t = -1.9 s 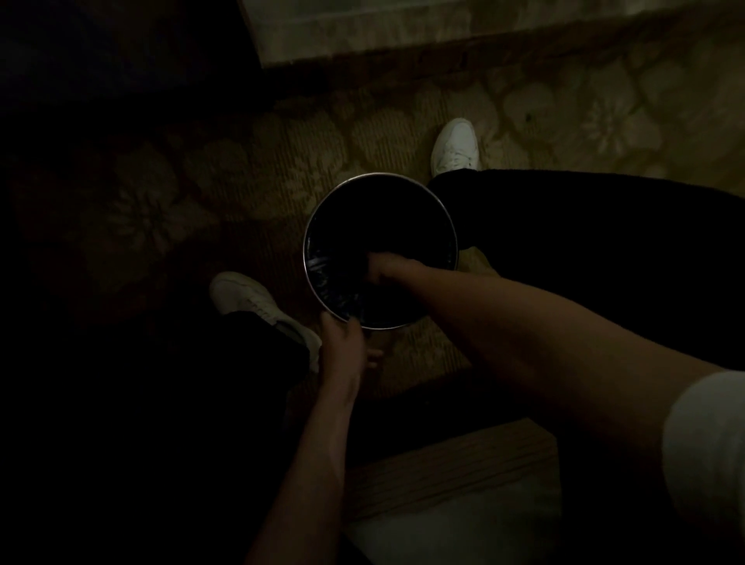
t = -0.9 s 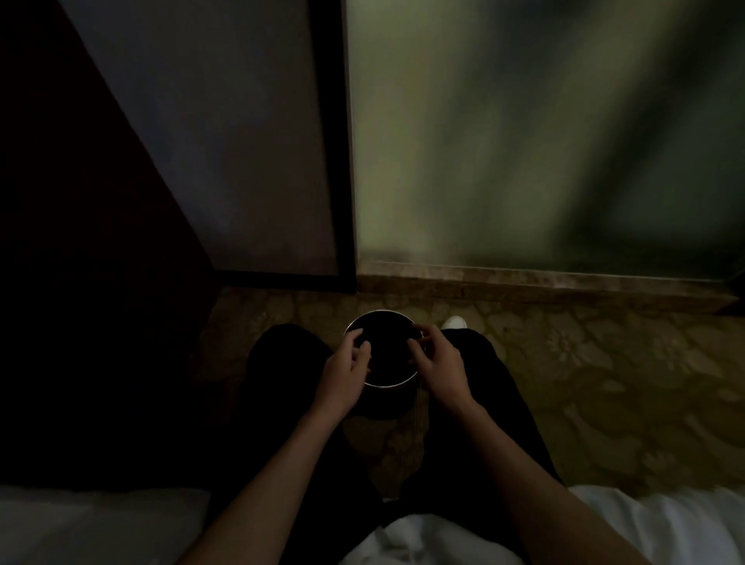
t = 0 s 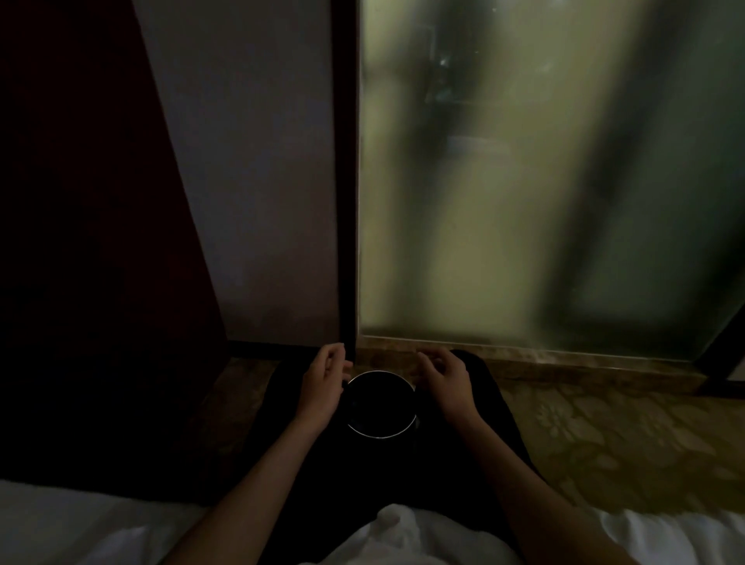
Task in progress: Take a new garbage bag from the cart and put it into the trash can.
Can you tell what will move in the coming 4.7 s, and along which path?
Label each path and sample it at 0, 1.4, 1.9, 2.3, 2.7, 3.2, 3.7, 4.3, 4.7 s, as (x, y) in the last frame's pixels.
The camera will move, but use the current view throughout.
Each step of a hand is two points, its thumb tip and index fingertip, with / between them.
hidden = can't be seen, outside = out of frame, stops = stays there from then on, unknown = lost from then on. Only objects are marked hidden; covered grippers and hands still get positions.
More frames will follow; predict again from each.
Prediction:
left hand: (340, 346)/(349, 346) (610, 14)/(629, 23) outside outside outside outside outside outside outside
right hand: (419, 357)/(415, 356) (691, 9)/(675, 19) outside outside outside outside outside outside outside

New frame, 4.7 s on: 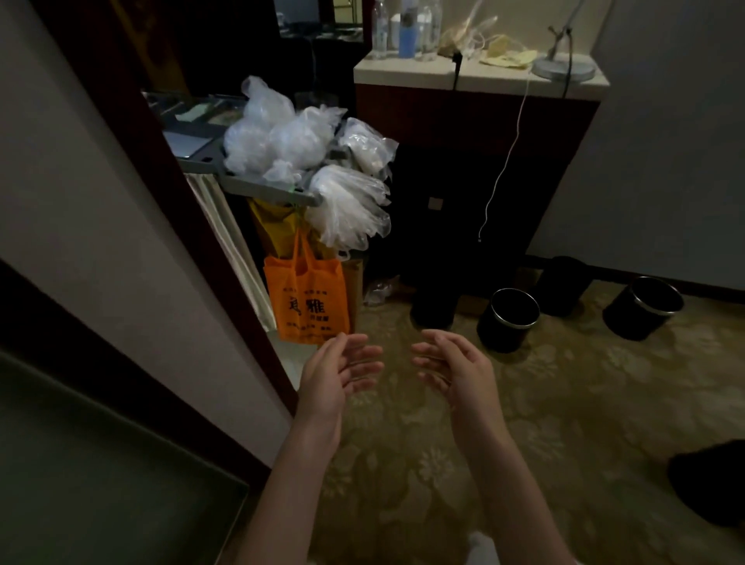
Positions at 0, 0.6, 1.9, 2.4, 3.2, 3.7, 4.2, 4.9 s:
clear plastic garbage bag: hidden hidden (350, 180) (372, 149) (488, 170) (638, 193) outside outside
left hand: (342, 334)/(366, 341) (337, 207)/(352, 208) (341, 176)/(347, 180) (356, 164)/(363, 168) (509, 162)/(516, 165) (678, 189)/(687, 199) outside outside
right hand: (435, 334)/(420, 333) (404, 225)/(395, 228) (352, 181)/(351, 164) (381, 142)/(381, 146) (501, 175)/(498, 179) (649, 207)/(644, 206) outside outside

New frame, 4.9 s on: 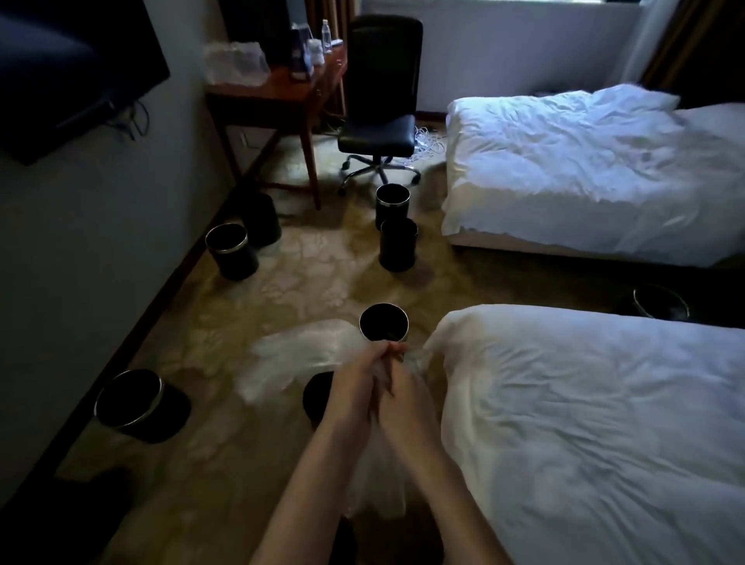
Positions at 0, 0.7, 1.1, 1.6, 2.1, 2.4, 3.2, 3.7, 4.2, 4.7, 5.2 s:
clear plastic garbage bag: (347, 367) (376, 224) (372, 201) (291, 206) (281, 292) (341, 344) (458, 354) (423, 348) (434, 358) (450, 362) (438, 364)
left hand: (390, 345)/(410, 350) (402, 206)/(417, 208) (393, 181)/(408, 183) (301, 183)/(312, 178) (290, 270)/(303, 256) (351, 326)/(358, 317) (462, 331)/(450, 334) (429, 359)/(437, 361) (417, 367)/(415, 368) (421, 355)/(413, 360) (419, 382)/(417, 374)
right hand: (377, 369)/(370, 354) (391, 226)/(391, 231) (384, 205)/(382, 213) (306, 207)/(296, 203) (303, 290)/(293, 290) (360, 340)/(347, 339) (448, 342)/(449, 349) (410, 338)/(404, 344) (417, 349)/(414, 352) (425, 343)/(430, 352) (420, 328)/(420, 340)

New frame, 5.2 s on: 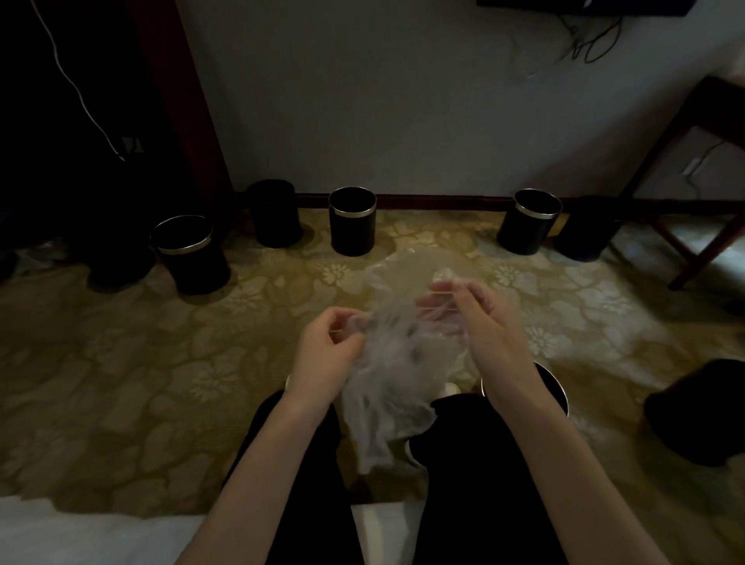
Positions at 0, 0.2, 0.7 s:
clear plastic garbage bag: (402, 355) (410, 350) (420, 411)
left hand: (362, 336)/(369, 316) (309, 332)/(307, 316) (312, 312)/(321, 302)
right hand: (458, 282)/(431, 289) (511, 293)/(486, 298) (478, 326)/(488, 313)

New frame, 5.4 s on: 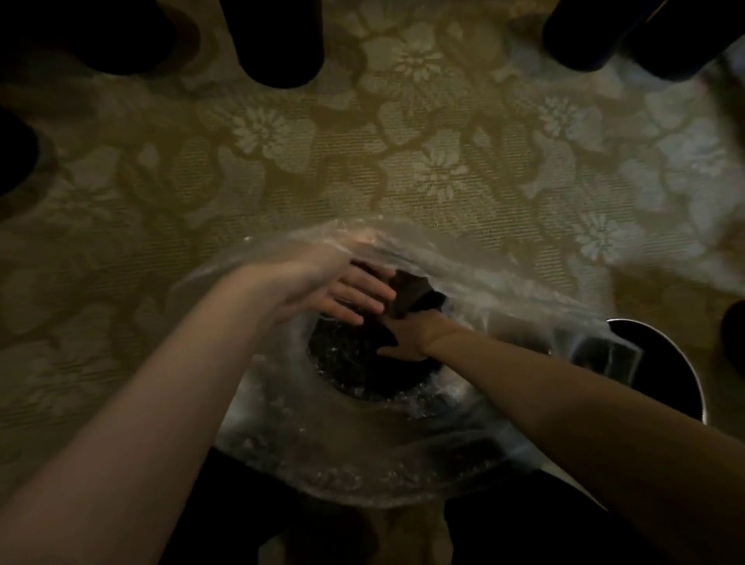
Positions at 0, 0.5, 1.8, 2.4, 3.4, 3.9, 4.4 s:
clear plastic garbage bag: (402, 367) (380, 327) (378, 325) (376, 321) (392, 331) (380, 326) (378, 317)
left hand: (368, 250)/(389, 273) (334, 243)/(342, 267) (334, 376)/(298, 292) (336, 401)/(305, 309) (323, 346)/(318, 312) (327, 327)/(310, 303) (609, 370)/(556, 330)
right hand: (377, 349)/(378, 309) (373, 346)/(373, 332) (425, 345)/(415, 297) (440, 369)/(438, 303) (381, 365)/(376, 339) (387, 331)/(392, 316) (716, 428)/(695, 406)

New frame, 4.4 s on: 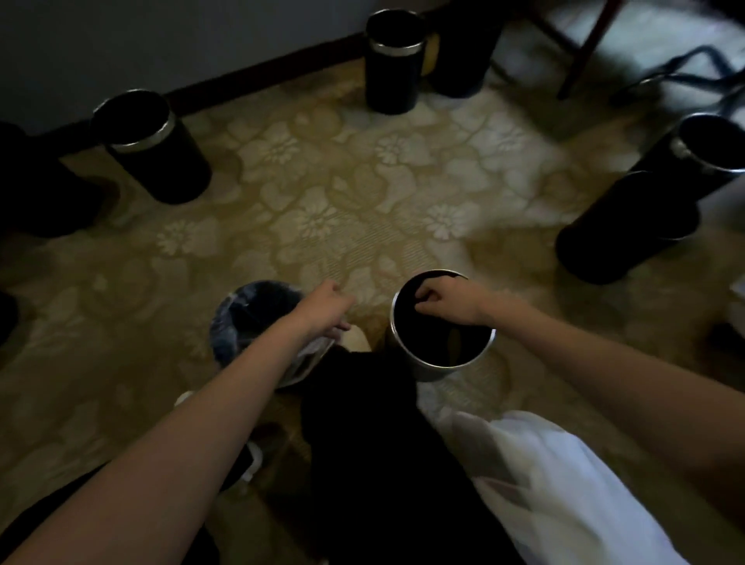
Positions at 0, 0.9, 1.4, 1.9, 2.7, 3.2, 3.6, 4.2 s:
black trash can outer shell with silver rim: (440, 326) (446, 319) (428, 265) (211, 280) (228, 321) (234, 316) (237, 310) (248, 313)
left hand: (351, 298)/(338, 289) (399, 330)/(399, 330) (375, 287)/(375, 299) (147, 374)/(145, 361) (180, 384)/(186, 371) (191, 374)/(198, 359) (197, 362)/(202, 344) (215, 355)/(217, 345)
right hand: (415, 307)/(417, 302) (477, 358)/(470, 361) (476, 301)/(472, 315) (318, 300)/(317, 315) (302, 320)/(303, 334) (302, 320)/(313, 333) (305, 313)/(311, 328) (304, 308)/(318, 309)

